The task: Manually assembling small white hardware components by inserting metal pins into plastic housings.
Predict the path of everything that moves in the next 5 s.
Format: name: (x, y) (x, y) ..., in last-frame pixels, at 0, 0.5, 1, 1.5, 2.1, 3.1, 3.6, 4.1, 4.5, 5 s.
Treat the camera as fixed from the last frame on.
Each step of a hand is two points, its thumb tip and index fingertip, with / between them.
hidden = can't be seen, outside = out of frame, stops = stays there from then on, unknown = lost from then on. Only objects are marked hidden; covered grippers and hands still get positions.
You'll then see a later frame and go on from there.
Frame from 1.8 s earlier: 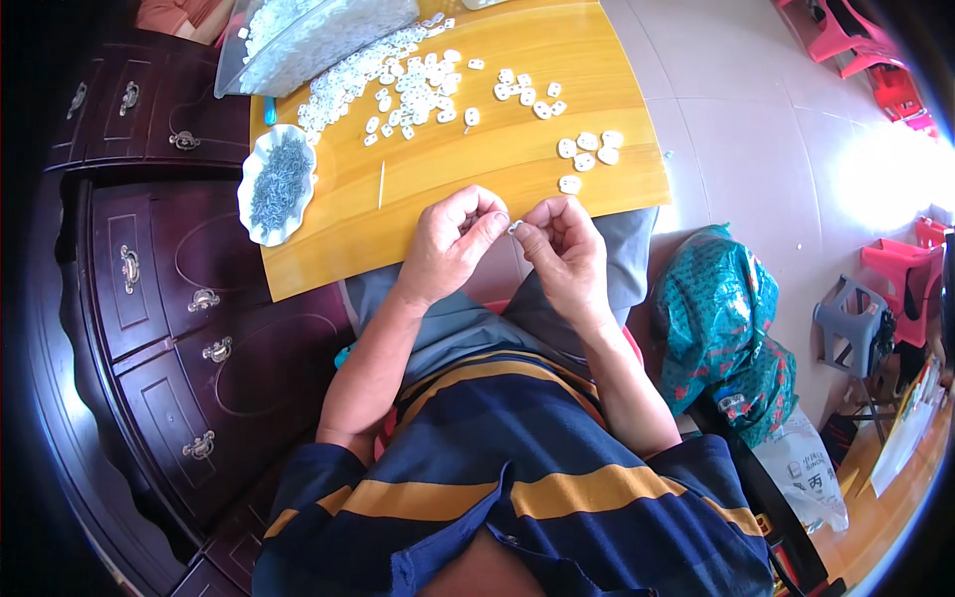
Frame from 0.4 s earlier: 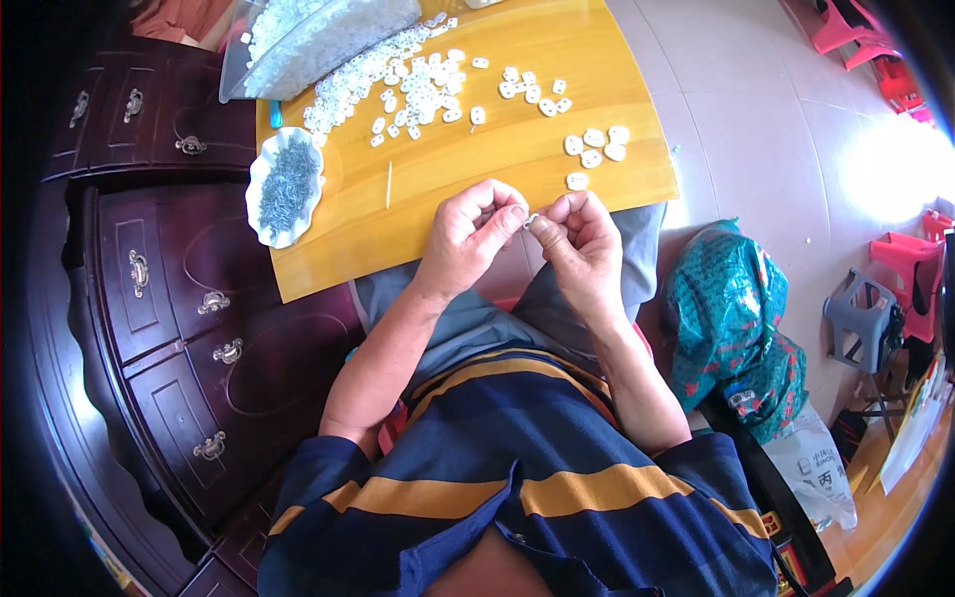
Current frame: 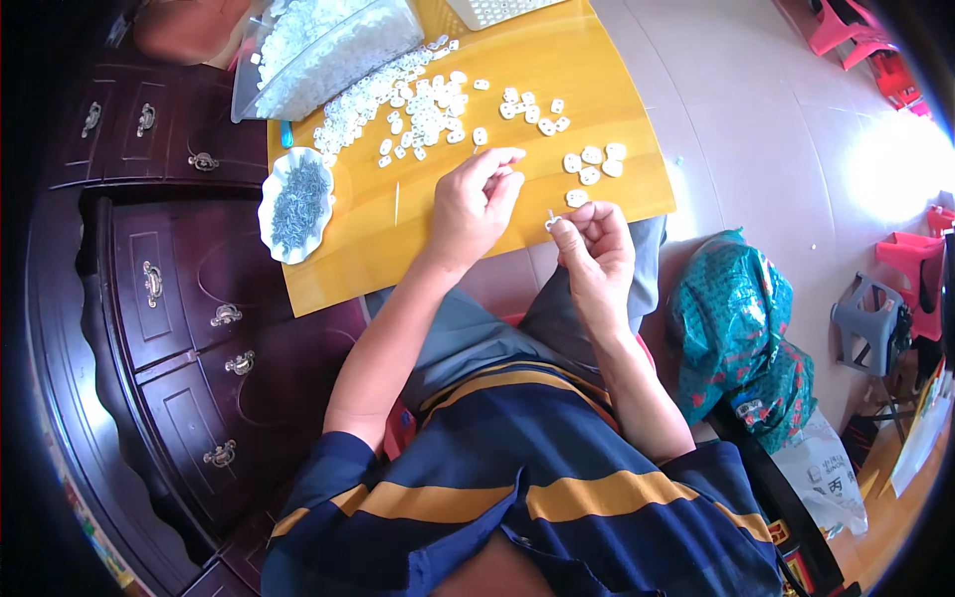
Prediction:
white plastic housing: (552, 224) (557, 219) (563, 219) (563, 219) (538, 233) (521, 248) stops
white two-hole plastic cover: (546, 127) (544, 123) hidden hidden (540, 274) (508, 229) (512, 229) (510, 229) (510, 229) (517, 237)
left hand: (518, 174)/(519, 160) (546, 137)/(544, 134) (544, 243)/(545, 234) (568, 287)/(570, 283) (538, 276)/(541, 266) (503, 226)/(509, 221) (504, 224)/(512, 220) (503, 224)/(511, 221) (505, 226)/(511, 221) (511, 232)/(517, 227)
right hand: (558, 223)/(574, 217) (564, 220)/(578, 214) (571, 221)/(582, 214) (569, 222)/(578, 216) (546, 233)/(556, 223) (524, 248)/(535, 236) stops

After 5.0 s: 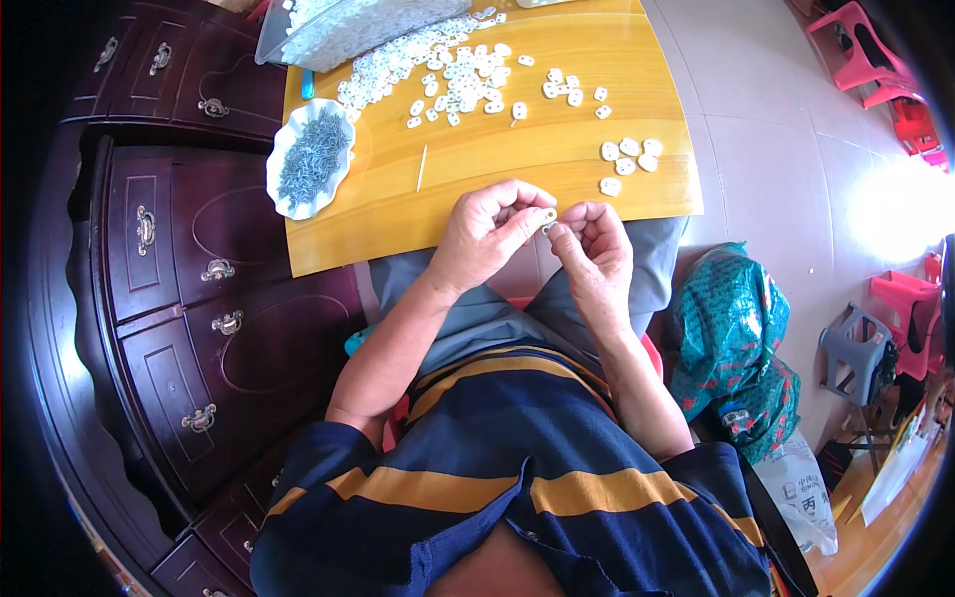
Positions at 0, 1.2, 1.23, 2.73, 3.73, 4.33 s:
white plastic housing: (549, 228) (556, 228) (557, 228) (602, 208) (626, 183) (626, 183)
white two-hole plastic cover: (546, 216) (556, 226) (557, 226) (602, 208) (626, 183) (626, 183)
left hand: (541, 211)/(547, 207) (560, 241)/(566, 216) (560, 242)/(566, 216) (542, 201)/(536, 162) (489, 158)/(485, 161) (494, 186)/(491, 184)
right hand: (553, 228)/(565, 217) (571, 218)/(577, 208) (571, 218)/(577, 208) (616, 208)/(623, 202) (636, 115)/(647, 113) (603, 114)/(617, 114)

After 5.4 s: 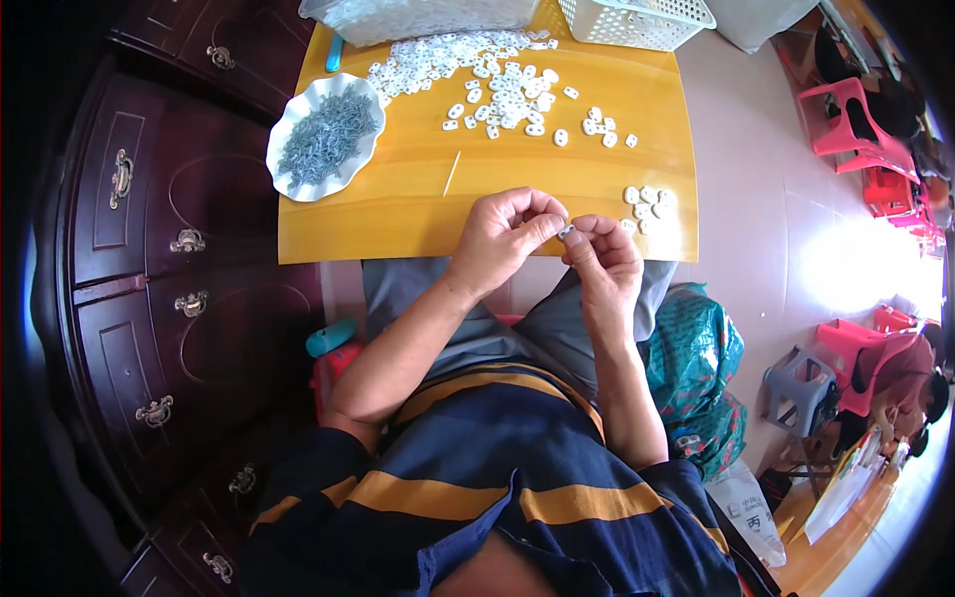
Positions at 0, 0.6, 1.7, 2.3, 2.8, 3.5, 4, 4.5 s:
white plastic housing: (566, 230) (563, 231) (612, 232) (616, 228) (608, 231) (568, 236) stops
white two-hole plastic cover: (609, 139) (609, 139) (607, 139) (590, 165) (573, 191) (555, 221) (554, 213) (560, 213)
left hand: (558, 219)/(560, 219) (553, 220)/(555, 222) (598, 163)/(610, 137) (581, 191)/(583, 175) (574, 189)/(574, 188) (548, 216)/(551, 208) (548, 208)/(551, 195) (551, 207)/(556, 197)
right hand: (571, 234)/(575, 225) (568, 235)/(573, 223) (616, 233)/(621, 225) (620, 230)/(624, 223) (613, 233)/(618, 225) (574, 238)/(576, 227) stops

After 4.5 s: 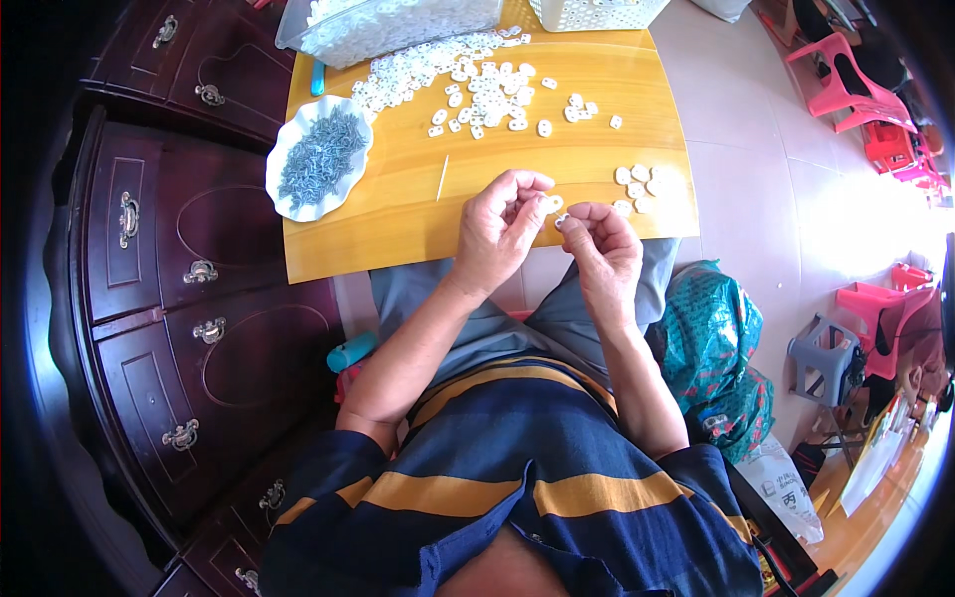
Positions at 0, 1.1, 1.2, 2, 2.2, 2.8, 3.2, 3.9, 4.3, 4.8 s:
white plastic housing: (561, 221) (563, 220) (563, 220) (557, 222) (557, 224) (559, 228) (561, 227) (575, 221) (617, 218) (623, 207)
white two-hole plastic cover: (552, 203) (560, 211) (560, 211) (557, 219) (557, 221) (559, 226) (561, 225) (576, 220) (617, 218) (623, 207)
left hand: (543, 198)/(546, 188) (553, 206)/(556, 205) (552, 206)/(556, 205) (560, 230)/(569, 196) (560, 233)/(567, 206) (563, 238)/(567, 213) (564, 236)/(568, 211) (578, 229)/(583, 210) (523, 210)/(526, 179) (332, 176)/(320, 150)
right hand: (566, 222)/(569, 213) (569, 221)/(572, 212) (571, 220)/(573, 209) (572, 218)/(561, 218) (574, 221)/(562, 221) (576, 224)/(559, 230) (576, 223)/(560, 229) (591, 219)/(573, 224) (627, 214)/(613, 225) (643, 200)/(644, 208)

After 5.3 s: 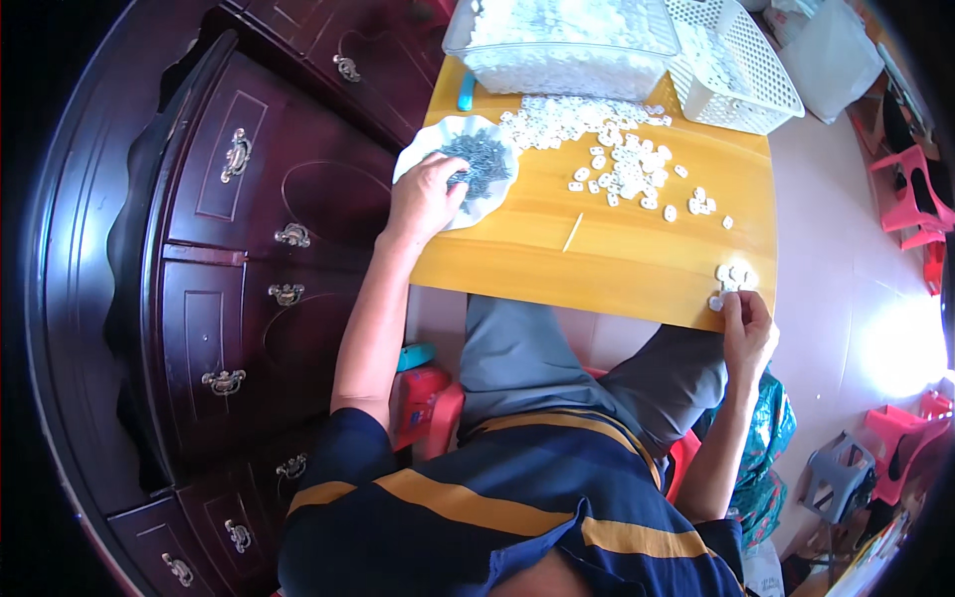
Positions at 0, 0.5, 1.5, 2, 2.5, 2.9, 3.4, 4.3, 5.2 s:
pinch of metal pins: hidden (461, 178) (450, 175) (442, 173) (544, 157) (640, 177) stops
bunch of white plastic housings: hidden (630, 188) (652, 179) (630, 205) (638, 236) (645, 234) (631, 236) (641, 240) (641, 240)
small metal pins: hidden hidden hidden hidden hidden hidden hidden (471, 159) (585, 284)
left hand: (463, 185)/(464, 167) (464, 187)/(463, 171) (454, 180)/(455, 173) (448, 174)/(448, 167) (545, 162)/(545, 154) (641, 177)/(635, 175) (624, 170)/(625, 164) (472, 162)/(474, 155) (581, 284)/(573, 282)
right hand: (734, 293)/(735, 299) (735, 293)/(735, 297) (618, 213)/(635, 175) (609, 237)/(623, 200) (637, 257)/(651, 225) (643, 267)/(651, 243) (619, 252)/(641, 215) (655, 274)/(662, 252) (599, 284)/(597, 281)

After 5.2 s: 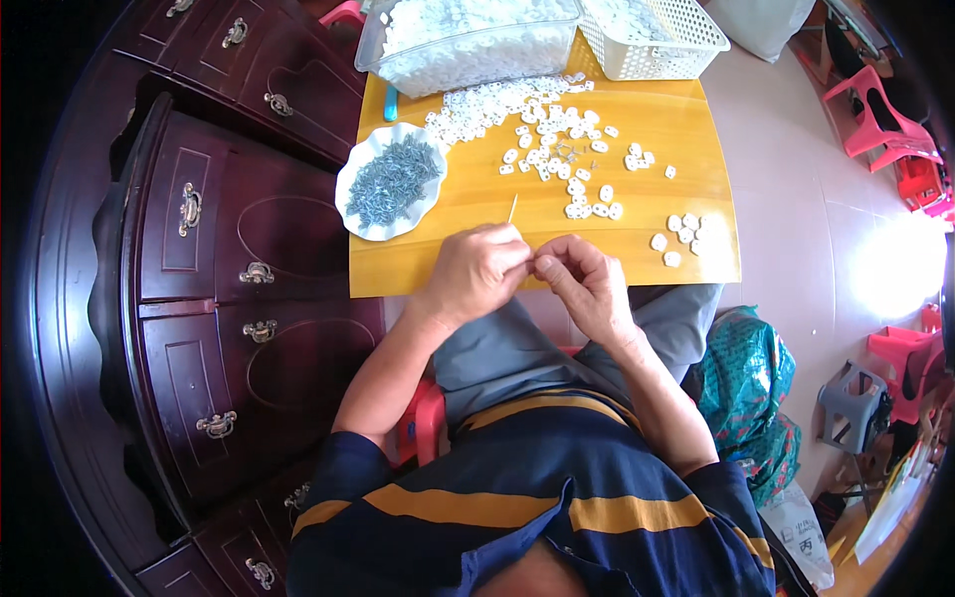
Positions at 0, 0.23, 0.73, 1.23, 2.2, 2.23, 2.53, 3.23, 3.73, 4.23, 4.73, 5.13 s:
white plastic housing: (615, 212) (615, 212) (615, 212) (615, 212) (608, 205) (608, 205) (606, 203) (580, 314) (575, 323) stops
small metal pins: (531, 263) (533, 265) (427, 186) (535, 261) hidden hidden hidden hidden (569, 314) stops
left hand: (528, 263)/(519, 262) (530, 271)/(522, 271) (433, 198)/(430, 185) (529, 272)/(531, 257) (525, 293)/(524, 294) (525, 292)/(523, 292) (525, 287)/(522, 288) (568, 314)/(566, 313) stops
right hand: (545, 260)/(543, 257) (539, 264)/(544, 265) (532, 262)/(533, 274) (539, 259)/(536, 274) (593, 204)/(593, 195) (592, 204)/(592, 195) (591, 201)/(601, 200) (594, 295)/(597, 295) (587, 312)/(581, 305) (574, 323)/(569, 310) (580, 316)/(575, 310) (580, 318)/(577, 308)

